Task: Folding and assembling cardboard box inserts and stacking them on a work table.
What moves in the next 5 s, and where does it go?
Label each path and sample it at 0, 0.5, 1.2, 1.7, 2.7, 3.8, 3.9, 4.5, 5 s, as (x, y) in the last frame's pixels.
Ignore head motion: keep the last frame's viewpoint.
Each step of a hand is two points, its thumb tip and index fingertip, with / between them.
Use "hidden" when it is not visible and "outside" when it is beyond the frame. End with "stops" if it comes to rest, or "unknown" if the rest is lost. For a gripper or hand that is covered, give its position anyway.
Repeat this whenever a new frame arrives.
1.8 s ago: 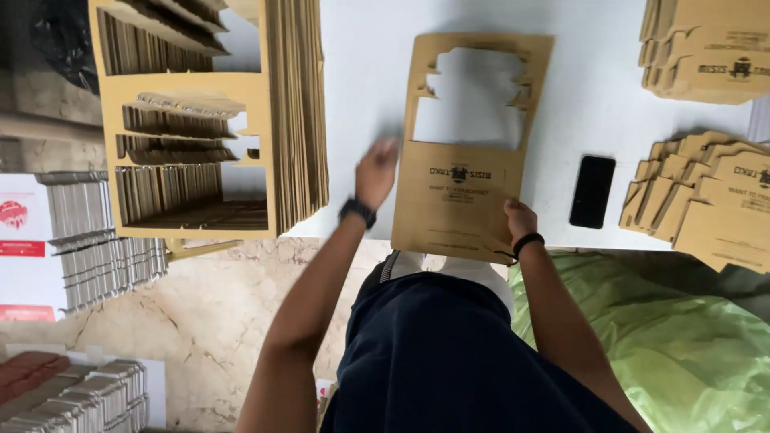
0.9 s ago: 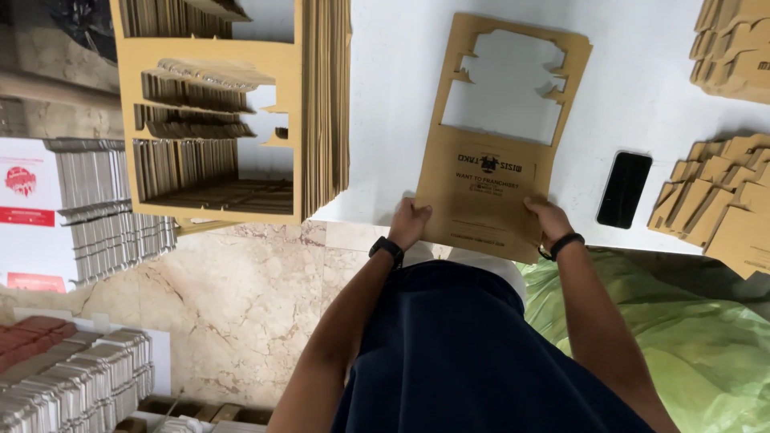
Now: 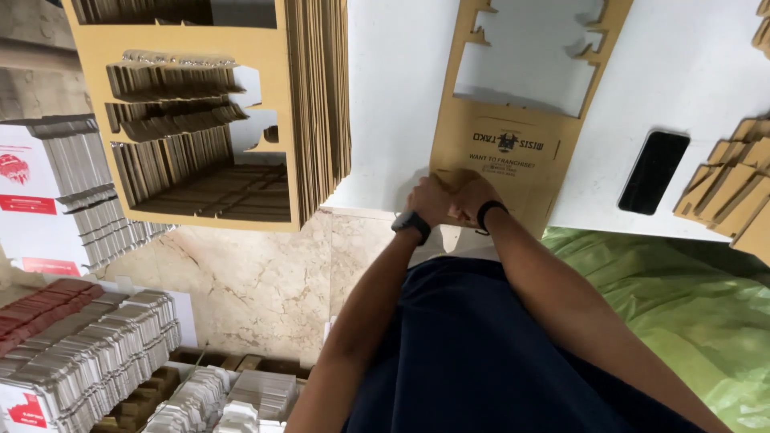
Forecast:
brown die-cut cardboard frame: (515, 108) (515, 107) (518, 109) (518, 106) (513, 102) (509, 113) (516, 108) (518, 121) (517, 131)
printed brown box blank: (499, 172) (499, 167) (501, 170) (503, 166) (497, 164) (494, 173) (499, 171) (498, 182) (504, 190)
left hand: (446, 191)/(433, 191) (441, 202)/(431, 193) (441, 208)/(454, 210) (498, 210)/(493, 223) (441, 209)/(414, 199) (479, 138)/(463, 123) (462, 151)/(444, 115) (445, 130)/(444, 130) (462, 145)/(451, 145)
right hand: (454, 211)/(463, 216) (435, 199)/(450, 210) (472, 215)/(491, 225) (478, 207)/(496, 218) (548, 205)/(555, 213) (540, 225)/(542, 231) (540, 219)/(552, 224) (539, 224)/(553, 226) (541, 201)/(554, 211)

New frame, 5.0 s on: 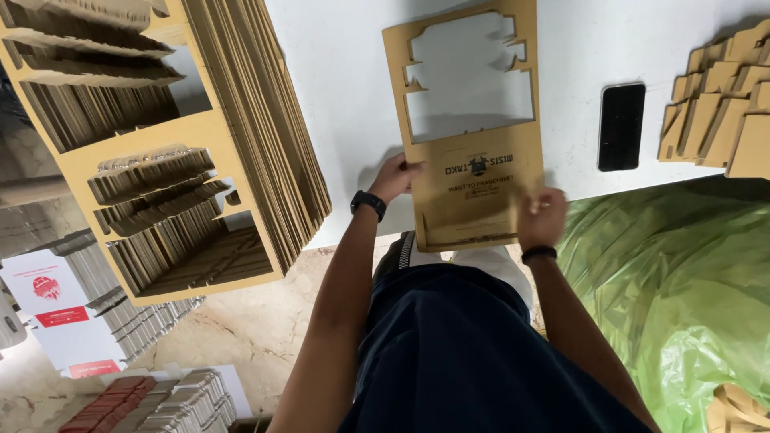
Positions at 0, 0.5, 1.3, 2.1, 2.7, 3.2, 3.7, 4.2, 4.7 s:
left hand: (426, 163)/(419, 165) (420, 161)/(414, 165) (437, 172)/(428, 178) (418, 191)/(409, 189) (430, 198)/(418, 198) (439, 212)/(421, 208) (442, 193)/(423, 196) (424, 179)/(421, 177) (446, 178)/(425, 181)
right hand: (519, 192)/(535, 198) (427, 171)/(440, 185) (448, 190)/(454, 195) (423, 193)/(438, 206) (430, 188)/(437, 199) (439, 209)/(451, 219) (442, 199)/(456, 211) (440, 182)/(445, 194) (445, 184)/(455, 197)

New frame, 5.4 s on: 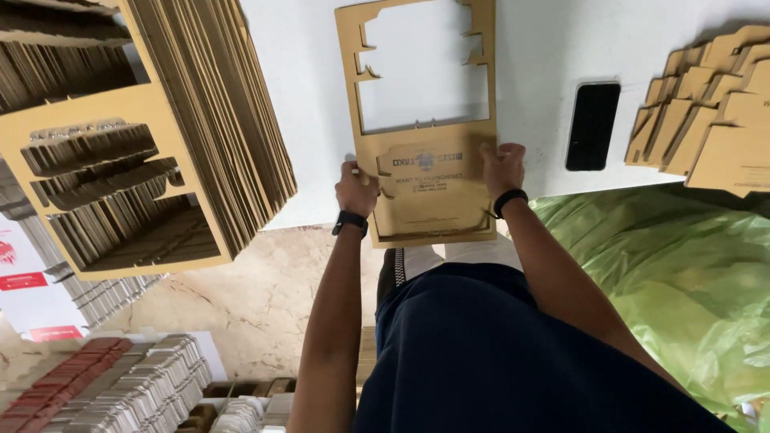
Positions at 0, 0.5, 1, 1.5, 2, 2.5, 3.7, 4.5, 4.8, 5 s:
left hand: (373, 179)/(360, 168) (472, 157)/(408, 126) (477, 150)/(404, 122) (466, 165)/(398, 129) (485, 170)/(414, 130) (484, 166)/(411, 131) (471, 192)/(437, 135) (451, 185)/(420, 133) (459, 159)/(406, 136) (460, 159)/(407, 136)
right hand: (482, 146)/(501, 149) (486, 149)/(493, 139) (476, 145)/(489, 143) (460, 167)/(493, 172) (487, 168)/(491, 160) (481, 182)/(491, 181) (478, 182)/(481, 191) (486, 170)/(497, 183) (466, 160)/(482, 167) (472, 148)/(475, 167)

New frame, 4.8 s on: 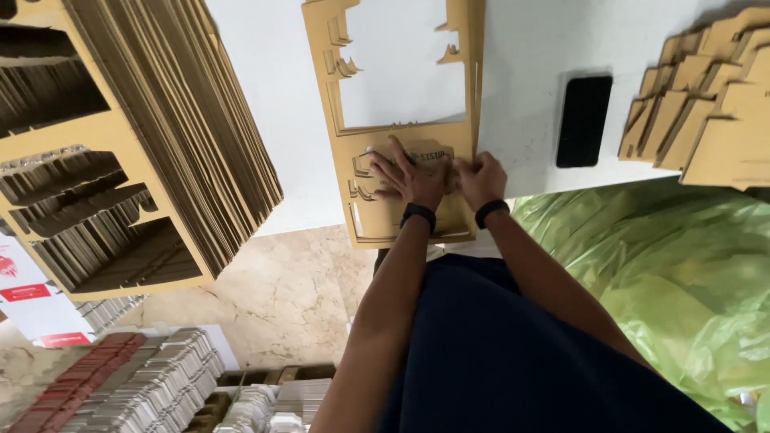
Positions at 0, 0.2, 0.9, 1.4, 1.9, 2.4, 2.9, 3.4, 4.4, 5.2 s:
brown die-cut cardboard frame: (404, 130) (403, 131) (412, 128) (401, 125) (379, 107) (397, 117) (423, 201) (279, 317) outside outside
left hand: (444, 159)/(388, 138) (445, 158)/(390, 137) (438, 161)/(389, 137) (361, 144)/(336, 122) (331, 143)/(302, 106) (311, 175)/(302, 141) (328, 309)/(320, 322) outside outside outside
right hand: (452, 160)/(470, 165) (457, 147)/(463, 165) (476, 143)/(475, 163) (466, 138)/(455, 156) (476, 116)/(448, 144) (528, 104)/(526, 85) (499, 194)/(538, 124) (395, 276)/(407, 212) (72, 232)/(90, 190) outside

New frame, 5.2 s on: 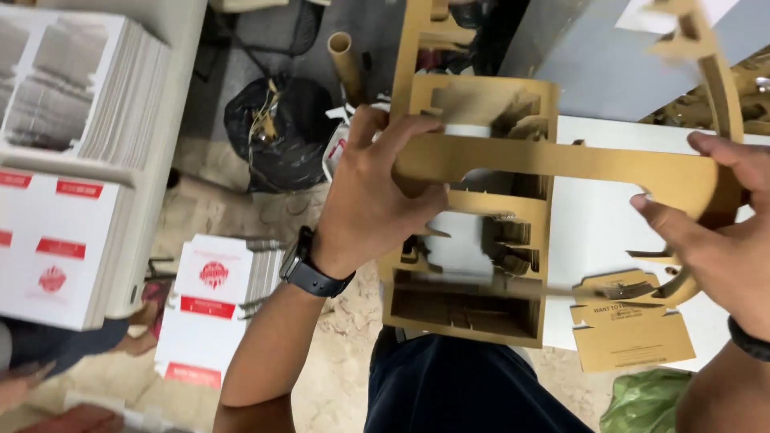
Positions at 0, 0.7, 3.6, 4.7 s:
brown die-cut cardboard frame: (559, 162) (481, 204) (491, 193) (491, 193)
printed brown box blank: (630, 322) (630, 322) (630, 322) (668, 345)
left hand: (434, 189)/(437, 130) (423, 215)/(424, 187) outside (645, 349)/(640, 345)
right hand: (635, 199)/(689, 140) (522, 227)/(536, 198) unknown

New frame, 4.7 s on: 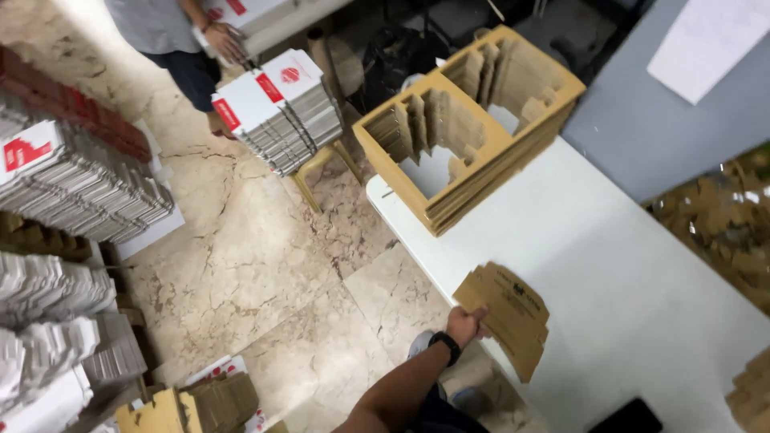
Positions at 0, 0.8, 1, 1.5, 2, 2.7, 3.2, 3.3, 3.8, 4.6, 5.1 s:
printed brown box blank: (505, 316) outside outside outside outside outside stops
stack of printed brown box blanks: hidden outside outside outside outside outside outside outside outside (579, 380) (526, 336)
left hand: (488, 308)/(489, 315) (601, 430)/(601, 411) outside outside outside/(600, 411) outside outside outside outside (582, 389)/(562, 359) (499, 324)/(502, 285)

